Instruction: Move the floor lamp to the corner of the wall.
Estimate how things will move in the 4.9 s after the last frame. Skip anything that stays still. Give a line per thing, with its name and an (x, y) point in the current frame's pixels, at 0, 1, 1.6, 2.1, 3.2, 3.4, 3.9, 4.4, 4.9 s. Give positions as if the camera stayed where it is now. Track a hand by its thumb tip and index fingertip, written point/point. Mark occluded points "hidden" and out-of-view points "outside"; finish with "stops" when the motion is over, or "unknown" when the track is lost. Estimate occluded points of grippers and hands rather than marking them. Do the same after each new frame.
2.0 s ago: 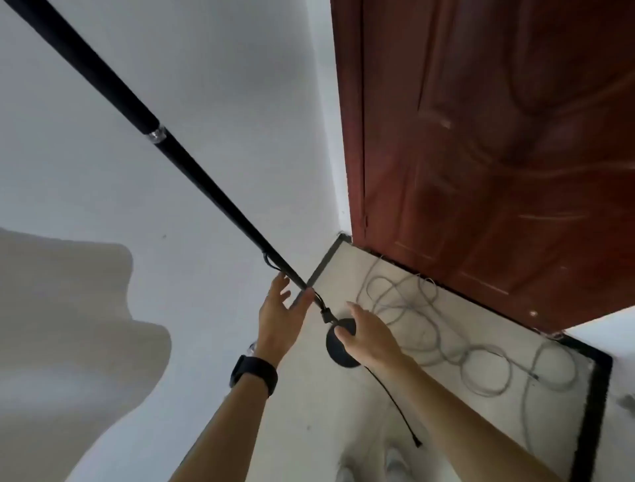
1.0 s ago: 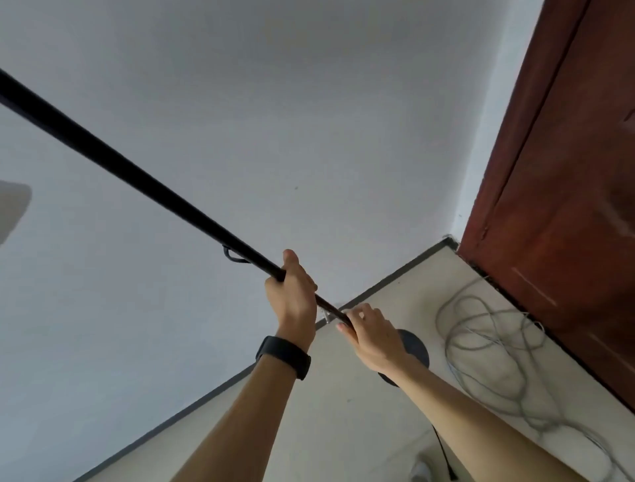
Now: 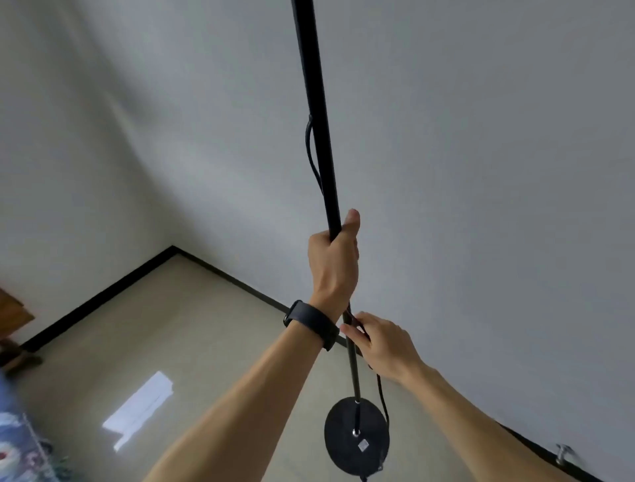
black floor lamp: (334, 225) (67, 145) (67, 139) (90, 148) (126, 173) (134, 190) (156, 221) (157, 224) (153, 217)
black power cord with plug: (381, 393) (183, 236) (162, 204) (132, 197) (154, 206) (161, 216) (179, 245) (176, 241) (171, 234)
left hand: (356, 213)/(343, 249) (79, 145)/(80, 160) (79, 145)/(79, 153) (96, 150)/(97, 156) (134, 169)/(139, 180) (145, 187)/(150, 198) (167, 226)/(165, 227) (167, 236)/(167, 235) (160, 228)/(161, 228)
right hand: (344, 321)/(349, 329) (133, 213)/(139, 219) (121, 190)/(130, 196) (121, 189)/(126, 193) (143, 205)/(148, 210) (148, 216)/(155, 217) (169, 250)/(175, 247) (170, 250)/(172, 254) (163, 243)/(168, 248)

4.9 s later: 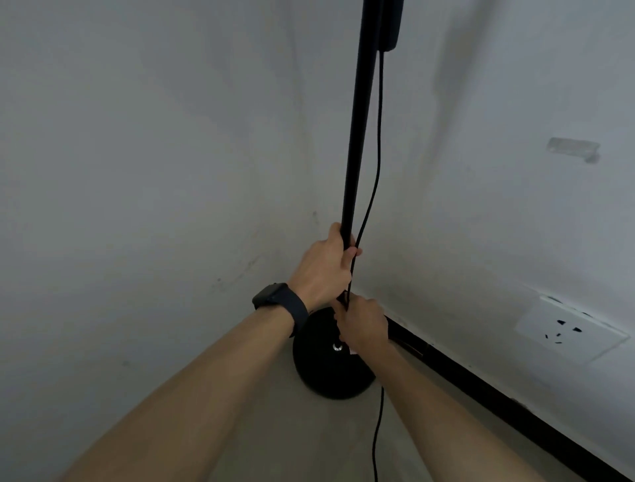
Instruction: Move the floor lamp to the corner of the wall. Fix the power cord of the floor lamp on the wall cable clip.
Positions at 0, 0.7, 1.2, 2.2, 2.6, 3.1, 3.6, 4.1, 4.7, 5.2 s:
black floor lamp: (350, 194) (301, 197) (327, 267) stops
black power cord with plug: (353, 263) (360, 285) (480, 234) (604, 141) (616, 156) outside outside outside outside outside
left hand: (349, 247)/(350, 245) (326, 248)/(323, 253) (439, 271)/(431, 235) (521, 149)/(500, 155) (524, 144)/(518, 141) (619, 250)/outside outside outside outside outside
right hand: (333, 297)/(344, 314) (348, 309)/(366, 301) (520, 276)/(520, 292) outside outside outside outside outside outside outside

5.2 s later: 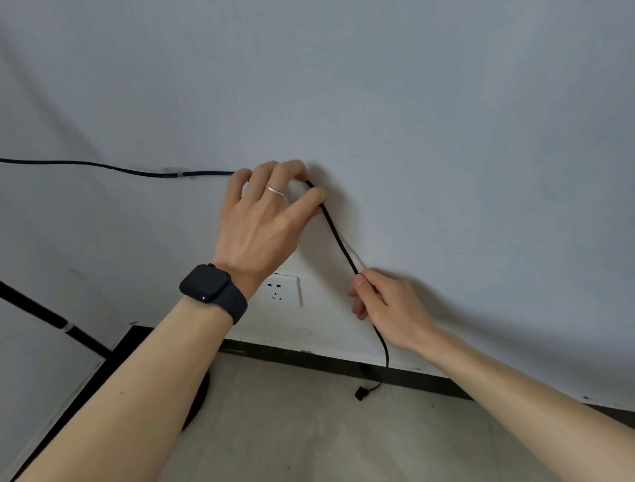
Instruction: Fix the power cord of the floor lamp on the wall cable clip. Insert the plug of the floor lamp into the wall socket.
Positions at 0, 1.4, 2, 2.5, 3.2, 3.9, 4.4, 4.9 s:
black power cord with plug: (325, 214) (348, 200) (371, 198) (384, 219) (378, 215) (368, 230) (358, 234) (355, 236)
left hand: (307, 194)/(308, 195) (301, 344)/(305, 364) (287, 366)/(288, 372) (286, 343)/(286, 345) (256, 340)/(236, 334) (285, 336)/(277, 336) (284, 337)/(272, 334) (261, 339)/(250, 338)
right hand: (358, 279)/(352, 300) (331, 280)/(315, 294) (324, 327)/(322, 344) (312, 331)/(312, 338) (332, 336)/(323, 349) (384, 348)/(385, 369) (380, 346)/(375, 359) (361, 329)/(355, 339)

